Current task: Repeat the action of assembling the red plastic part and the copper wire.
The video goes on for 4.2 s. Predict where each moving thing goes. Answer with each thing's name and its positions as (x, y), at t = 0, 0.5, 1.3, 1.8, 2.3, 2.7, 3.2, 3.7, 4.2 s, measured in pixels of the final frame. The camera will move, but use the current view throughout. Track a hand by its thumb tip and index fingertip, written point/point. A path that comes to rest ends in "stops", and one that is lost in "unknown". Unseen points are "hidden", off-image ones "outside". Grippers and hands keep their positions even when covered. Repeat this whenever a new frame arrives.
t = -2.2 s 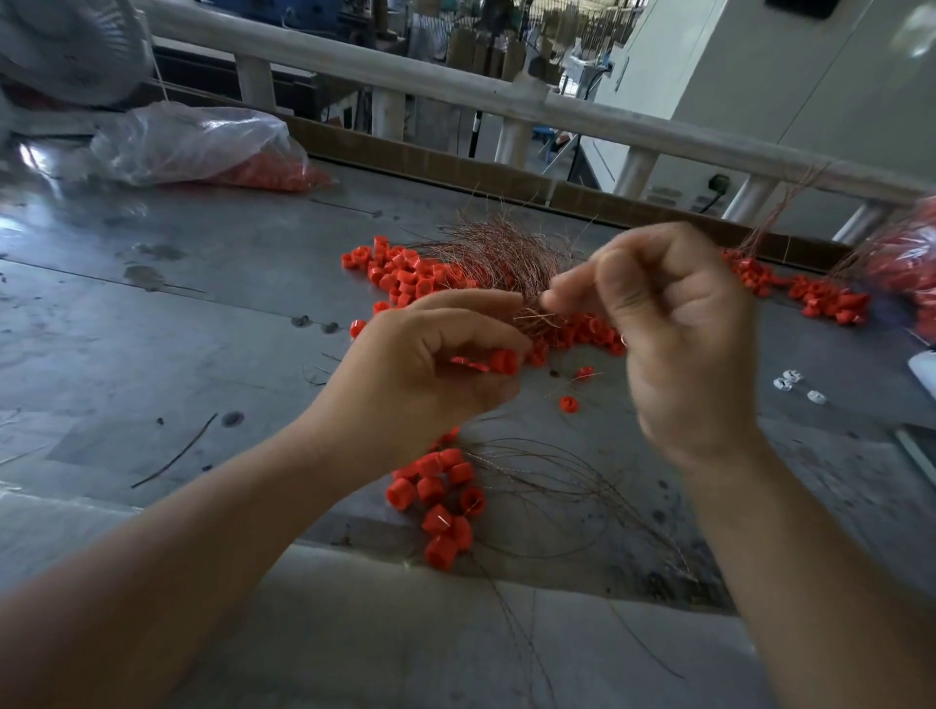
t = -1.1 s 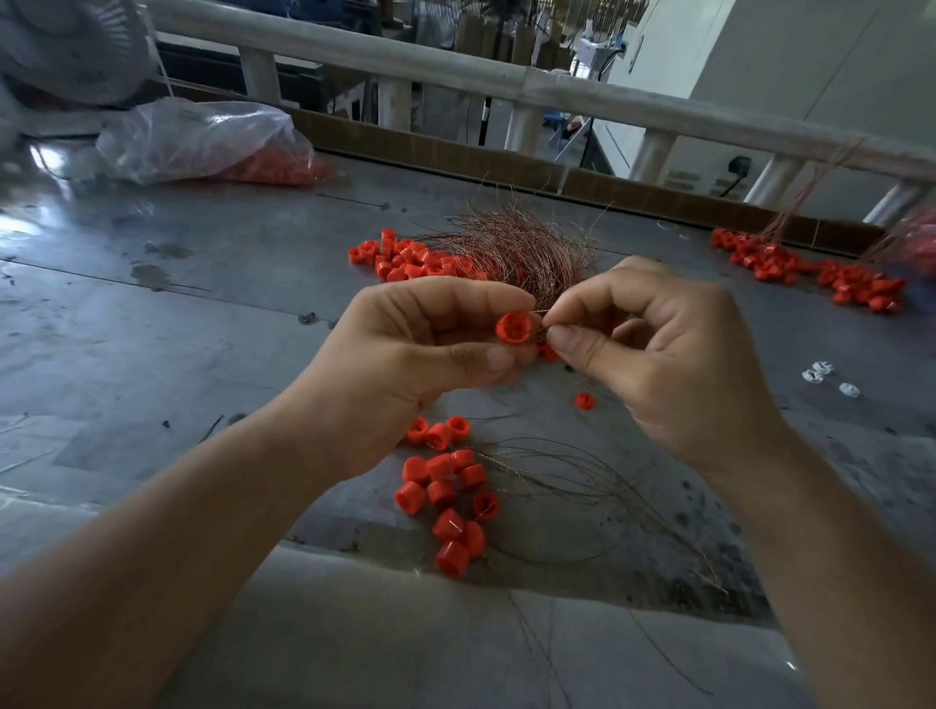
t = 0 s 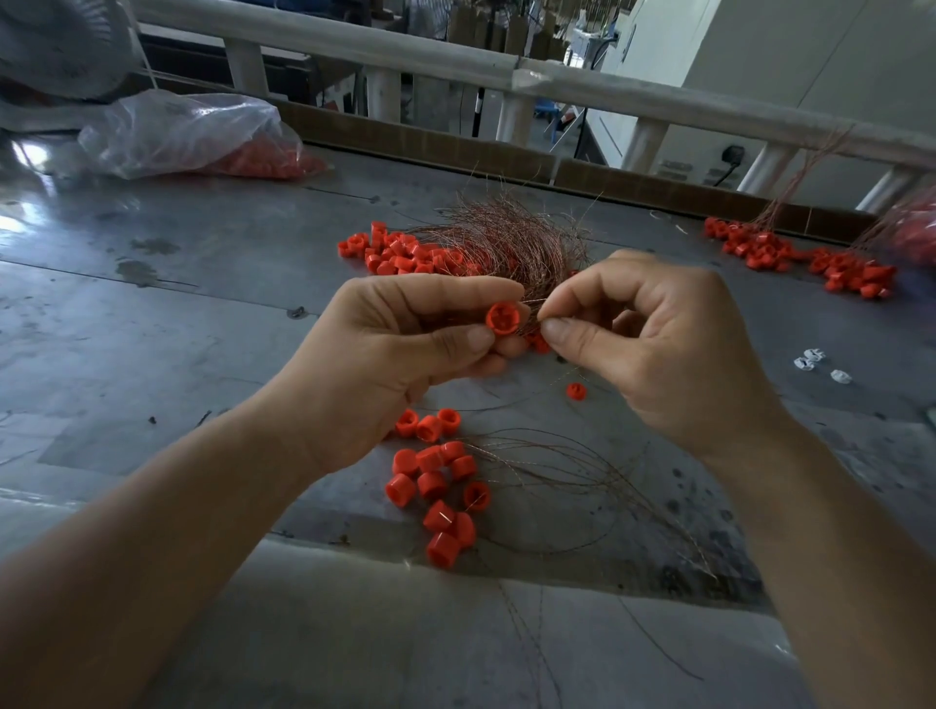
red plastic cap: (503, 317) (509, 324) (511, 351) (511, 355) (510, 355) (505, 356) (510, 357) (509, 360) (512, 368)
small red plastic insert: (595, 362) (595, 362) (595, 362) (638, 301) (553, 298) (535, 336) (531, 355) (520, 361) (525, 372)
thin copper wire: (531, 313) (533, 326) (539, 402) (534, 404) (523, 406) (517, 411) (517, 417) (512, 421) (515, 430)
left hand: (503, 350)/(522, 290) (496, 356)/(536, 310) (512, 381)/(543, 346) (498, 380)/(545, 345) (500, 380)/(542, 336) (502, 380)/(522, 348) (507, 382)/(527, 350) (511, 385)/(527, 349) (519, 396)/(541, 360)
right hand: (527, 326)/(532, 325) (502, 361)/(508, 350) (612, 333)/(608, 330) (625, 301)/(633, 290) (562, 314)/(533, 285) (539, 359)/(517, 320) (526, 370)/(523, 329) (506, 369)/(516, 310) (515, 379)/(514, 339)

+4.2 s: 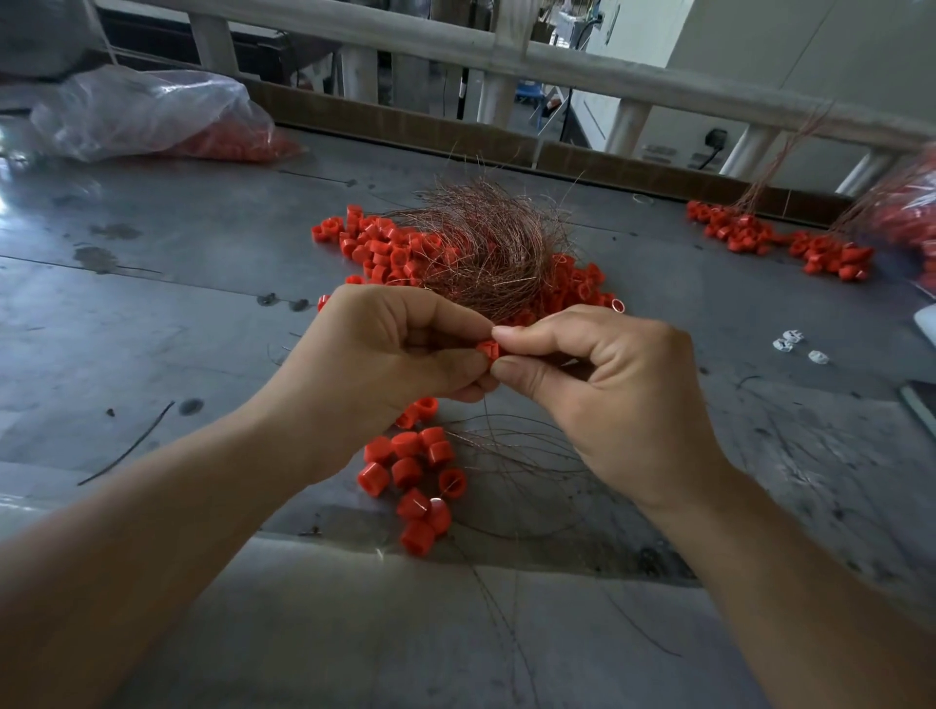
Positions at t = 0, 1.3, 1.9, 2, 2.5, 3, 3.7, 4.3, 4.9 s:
red plastic cap: (487, 351) (498, 396) (503, 396) (509, 383) (507, 360) (471, 307) (390, 437) stops
small red plastic insert: (494, 351) (501, 393) hidden hidden hidden hidden hidden hidden hidden
thin copper wire: (487, 412) (501, 470) (507, 475) (507, 466) (505, 423) (493, 363) (484, 416) hidden hidden
left hand: (490, 377)/(512, 340) (485, 413)/(503, 359) (529, 428)/(545, 303) (533, 421)/(540, 295) (489, 370)/(509, 294) (478, 309)/(505, 299) (310, 260)/(324, 243) (332, 297)/(332, 297) (473, 388)/(494, 363)
right hand: (488, 360)/(487, 320) (466, 420)/(458, 377) (495, 410)/(470, 400) (483, 397)/(475, 385) (502, 370)/(470, 321) (498, 383)/(478, 376) (487, 413)/(478, 419) (519, 375)/(522, 390) (563, 301)/(561, 305)

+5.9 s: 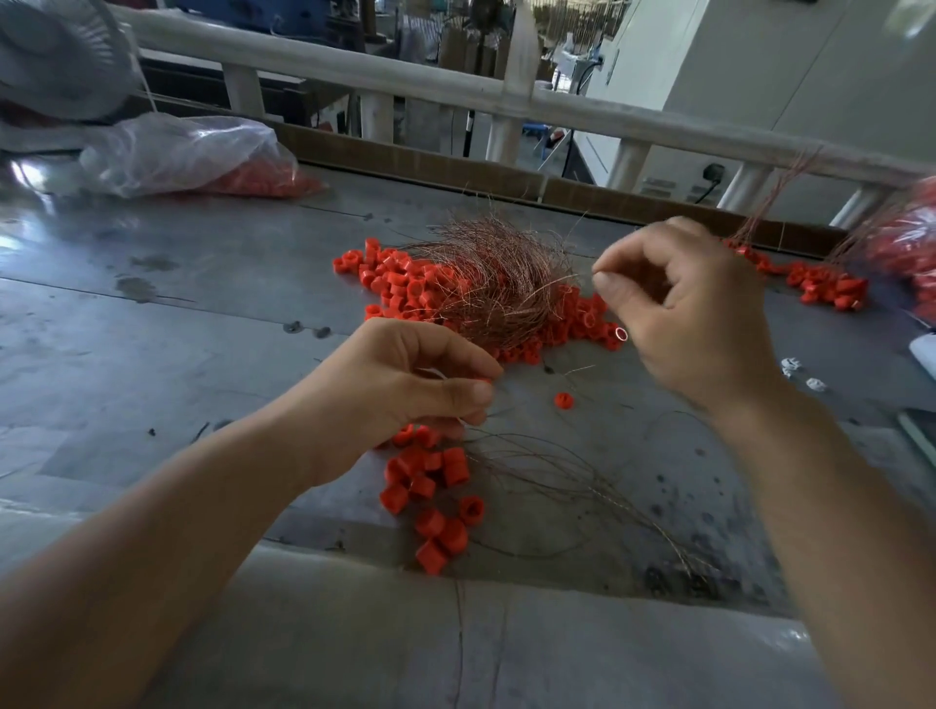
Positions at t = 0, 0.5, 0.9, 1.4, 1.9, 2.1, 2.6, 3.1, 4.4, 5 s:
red plastic cap: hidden (502, 375) (499, 378) (498, 364) (492, 357) (488, 353) (494, 348) (505, 350) (505, 370) (505, 374)
thin copper wire: (576, 275) (585, 317) (533, 352) (542, 341) (518, 350) (510, 354) (513, 354) (523, 352) (532, 409) (533, 412)
left hand: (489, 409)/(509, 388) (519, 397)/(526, 367) (500, 401)/(523, 375) (485, 405)/(508, 364) (482, 395)/(508, 342) (489, 398)/(501, 348) (482, 385)/(508, 342) (473, 373)/(509, 335) (484, 396)/(515, 362) (480, 396)/(517, 367)
right hand: (590, 273)/(583, 273) (580, 317)/(590, 319) (532, 355)/(527, 353) (541, 341)/(545, 339) (523, 343)/(529, 356) (515, 350)/(513, 365) (515, 357)/(513, 362) (529, 349)/(530, 359) (599, 340)/(599, 349) (567, 398)/(574, 390)

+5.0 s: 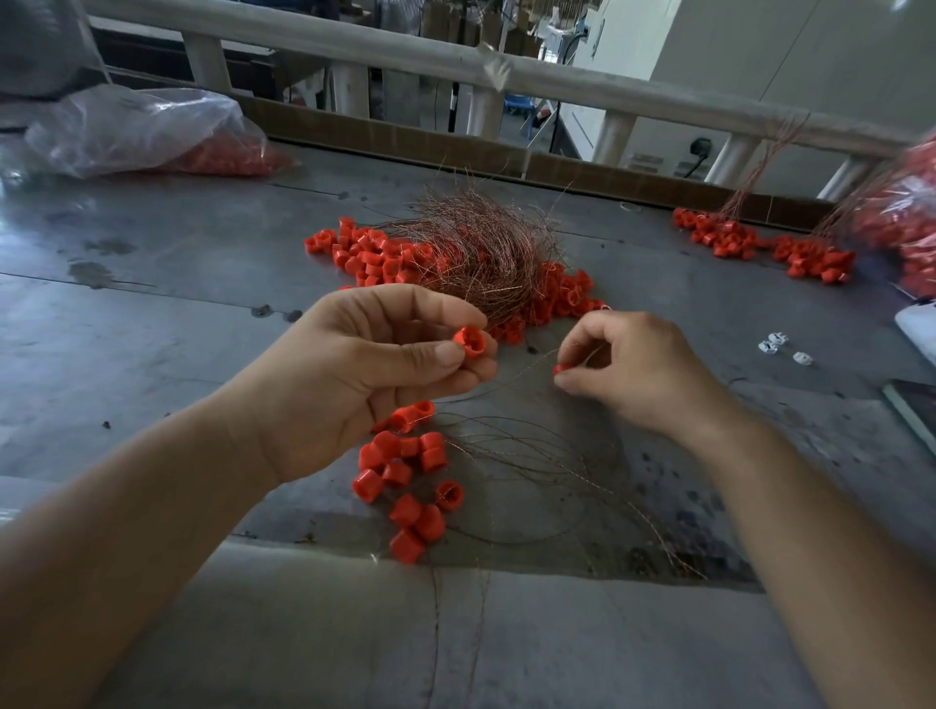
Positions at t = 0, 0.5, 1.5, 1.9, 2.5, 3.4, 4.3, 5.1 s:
red plastic cap: (469, 344) (472, 350) (466, 352) (467, 354) (470, 353) (478, 365) (485, 397) (480, 365)
small red plastic insert: (559, 371) (531, 298) (459, 348) (454, 354) (445, 359) (460, 377) (467, 406) hidden
thin copper wire: (507, 387) (505, 396) (486, 399) (485, 401) (485, 404) (493, 418) hidden hidden
left hand: (451, 373)/(489, 340) (453, 378)/(491, 345) (457, 377)/(485, 355) (460, 382)/(489, 344) (464, 377)/(490, 336) (474, 391)/(509, 351) (489, 428)/(508, 340) (499, 396)/(523, 334)
right hand: (550, 375)/(557, 367) (543, 321)/(534, 305) (461, 365)/(452, 317) (459, 362)/(456, 321) (461, 365)/(460, 329) (462, 381)/(465, 344) (458, 414)/(435, 363) (444, 396)/(459, 398)

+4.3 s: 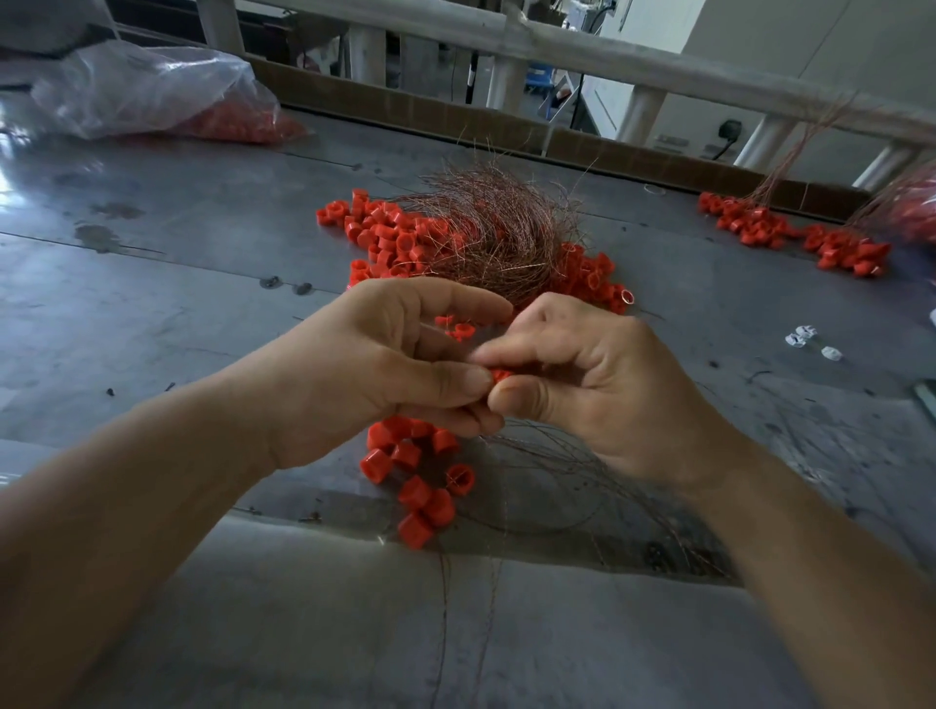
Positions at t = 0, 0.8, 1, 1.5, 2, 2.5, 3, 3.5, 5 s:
red plastic cap: (500, 377) (496, 343) (495, 335) (433, 329) (417, 398) stops
red plastic cap: hidden hidden hidden hidden (363, 305) (363, 304) (456, 313) (466, 341) (455, 327)
thin copper wire: hidden hidden hidden (501, 349) (477, 405) (484, 378) hidden hidden hidden
left hand: (506, 409)/(528, 318) (518, 376)/(545, 312) (514, 349)/(518, 293) (441, 325)/(470, 288) (316, 256)/(339, 226) (342, 290)/(358, 270) (477, 345)/(477, 312) (485, 367)/(498, 338) (476, 354)/(510, 328)
right hand: (473, 393)/(451, 339) (459, 375)/(474, 376) (449, 394)/(466, 322) (507, 349)/(513, 367) (477, 400)/(495, 409) (488, 374)/(504, 386) (553, 305)/(554, 313) (534, 319)/(552, 246) (572, 270)/(561, 246)

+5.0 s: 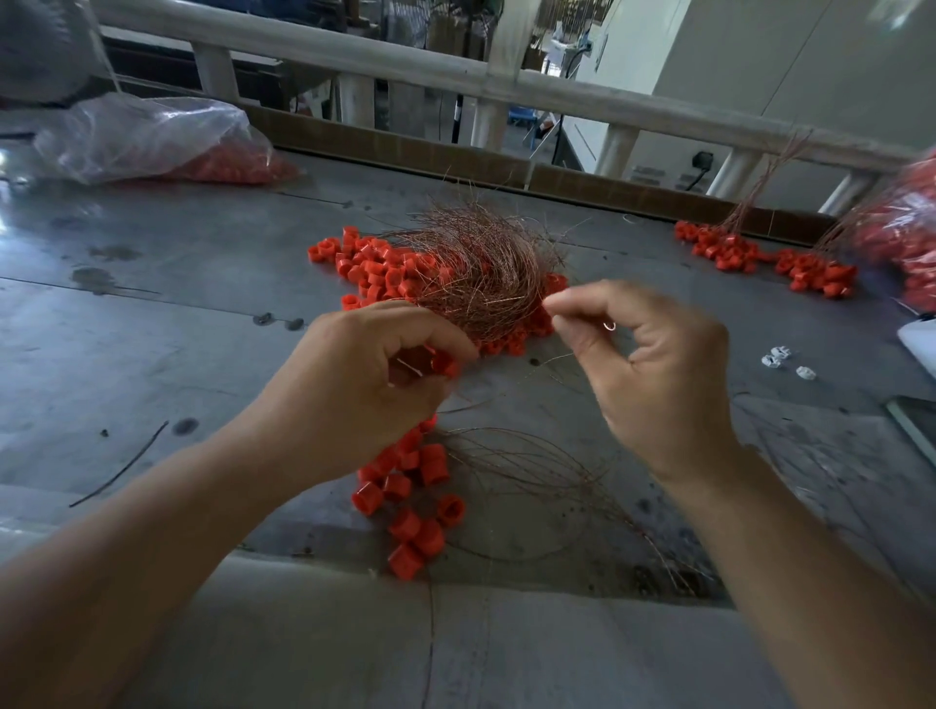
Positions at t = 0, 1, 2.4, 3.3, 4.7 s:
red plastic cap: (445, 365) (456, 362) (460, 356) (488, 351) (460, 314)
thin copper wire: (541, 304) (568, 319) (500, 341) (509, 349) (576, 365)
left hand: (466, 389)/(496, 365) (459, 337)/(475, 348) (480, 405)/(489, 355) (471, 384)/(517, 311) (437, 347)/(480, 296)
right hand: (553, 308)/(542, 286) (584, 318)/(578, 285) (513, 340)/(507, 329) (509, 356)/(503, 351) (597, 323)/(604, 339)

